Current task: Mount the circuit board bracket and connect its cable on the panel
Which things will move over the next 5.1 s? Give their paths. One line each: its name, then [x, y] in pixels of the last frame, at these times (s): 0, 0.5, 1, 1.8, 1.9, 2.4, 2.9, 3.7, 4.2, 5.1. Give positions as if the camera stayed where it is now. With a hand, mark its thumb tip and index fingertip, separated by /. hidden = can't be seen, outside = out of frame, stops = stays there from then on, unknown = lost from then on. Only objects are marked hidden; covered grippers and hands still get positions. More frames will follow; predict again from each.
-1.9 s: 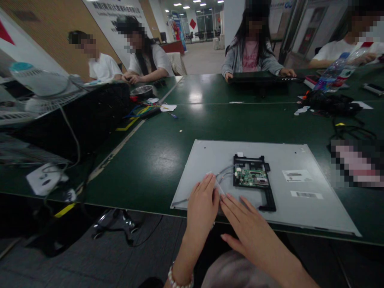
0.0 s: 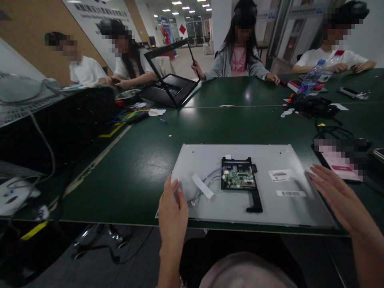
grey metal display panel: [241, 182] [235, 178] [229, 175] [216, 175] [216, 175] [215, 175] [209, 174] [202, 175] [198, 176] [198, 176]
black bracket with green circuit board: [239, 177] [239, 177] [239, 177] [213, 169] [213, 168] [212, 168] [207, 166] [197, 165] [138, 152] [187, 172]
grey tape strip: [203, 186] [203, 186] [203, 186] [203, 186] [203, 186] [203, 186] [203, 186] [203, 186] [187, 177] [165, 166]
left hand: [181, 190]/[175, 176] [192, 190]/[182, 176] [201, 195]/[189, 182] [229, 188]/[222, 176] [230, 188]/[223, 175] [227, 188]/[221, 173] [221, 186]/[214, 172] [214, 177]/[207, 166] [154, 159]/[147, 151] [158, 168]/[146, 161]
right hand: [317, 178]/[315, 167] [305, 174]/[307, 162] unknown

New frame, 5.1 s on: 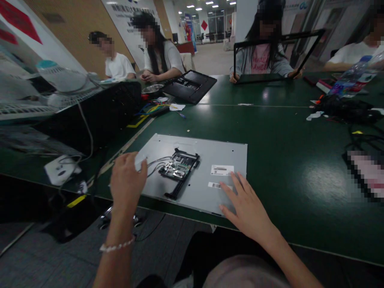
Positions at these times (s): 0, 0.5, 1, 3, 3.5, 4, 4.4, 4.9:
grey tape strip: [140, 162] [131, 157] hidden hidden hidden hidden hidden hidden
left hand: [148, 162]/[140, 154] [122, 157]/[120, 160] [143, 143]/[141, 142] unknown

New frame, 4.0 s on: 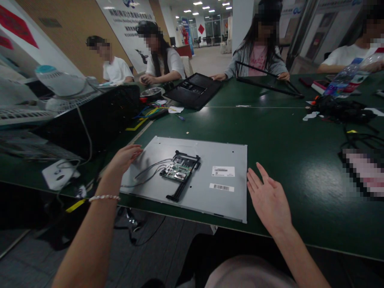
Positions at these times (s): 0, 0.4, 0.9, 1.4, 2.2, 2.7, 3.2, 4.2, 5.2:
grey metal display panel: [190, 174] [190, 174] [190, 173] [191, 174] [197, 176] [201, 177] [204, 178] [209, 179] [214, 179]
left hand: [142, 151]/[141, 147] [143, 150]/[142, 146] [143, 150]/[143, 147] [142, 149]/[143, 146] [149, 150]/[150, 146] [152, 151]/[152, 147] [155, 151]/[155, 147] [154, 150]/[159, 149] [160, 153]/[162, 151]
right hand: [268, 179]/[258, 163] [269, 178]/[259, 163] [269, 179]/[260, 165] [273, 179]/[264, 165] [286, 182]/[274, 168] [292, 184]/[280, 170] [299, 187]/[287, 172] [304, 191]/[296, 174] [288, 199]/[276, 177]

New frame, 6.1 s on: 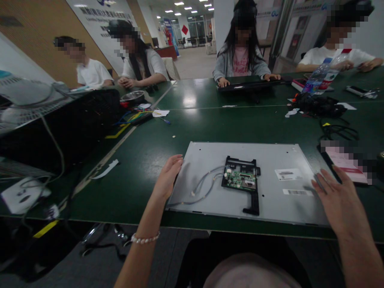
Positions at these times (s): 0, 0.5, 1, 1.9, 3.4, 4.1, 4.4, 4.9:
black bracket with green circuit board: [241, 176] [241, 176] [240, 175] [244, 175] [256, 163] stops
grey wire cable: [208, 180] [208, 180] [208, 180] [224, 171] [209, 186] [208, 187] [207, 189] [210, 188]
left hand: [182, 162]/[182, 157] [183, 162]/[182, 158] [185, 162]/[184, 158] [226, 177]/[226, 164] [243, 182]/[238, 164] stops

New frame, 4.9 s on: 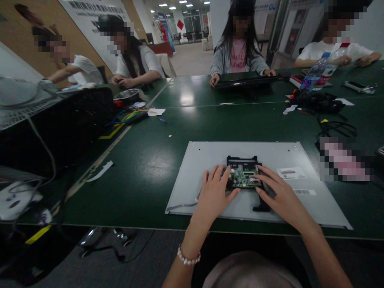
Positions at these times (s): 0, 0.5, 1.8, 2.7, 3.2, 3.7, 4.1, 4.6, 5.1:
grey wire cable: [190, 205] [191, 204] [191, 203] [222, 171] [221, 174] [221, 174] [220, 175] [220, 174] [217, 178]
right hand: [259, 189]/[253, 178] [262, 188]/[256, 177] [265, 187]/[259, 178] [264, 183]/[260, 176] [264, 186]/[260, 179] [265, 184]/[262, 169] [259, 191]/[260, 171] [260, 190]/[259, 173] [260, 187]/[260, 172]

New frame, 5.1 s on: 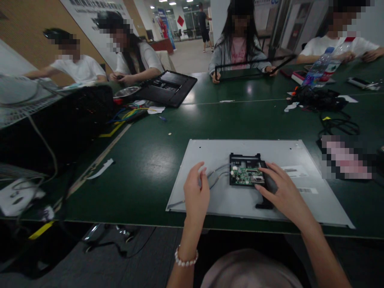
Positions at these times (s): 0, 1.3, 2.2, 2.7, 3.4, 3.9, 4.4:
black bracket with green circuit board: [247, 174] [242, 180] [249, 181] [254, 181] [258, 173] [249, 170] [247, 171]
grey tape strip: [101, 170] [95, 168] [120, 162] [124, 164] stops
grey wire cable: [215, 176] [209, 185] [209, 185] [209, 185] hidden hidden hidden
left hand: [203, 174]/[205, 164] [107, 169]/[98, 167] [128, 158]/[128, 157] [223, 151]/[227, 151] [246, 155]/[244, 158] [239, 154]/[238, 156] [238, 154]/[238, 155]
right hand: [259, 185]/[259, 170] [260, 190]/[258, 174] [266, 195]/[264, 178] [273, 193]/[269, 176] [274, 184]/[271, 169] [264, 180]/[262, 166] [261, 182]/[260, 167]

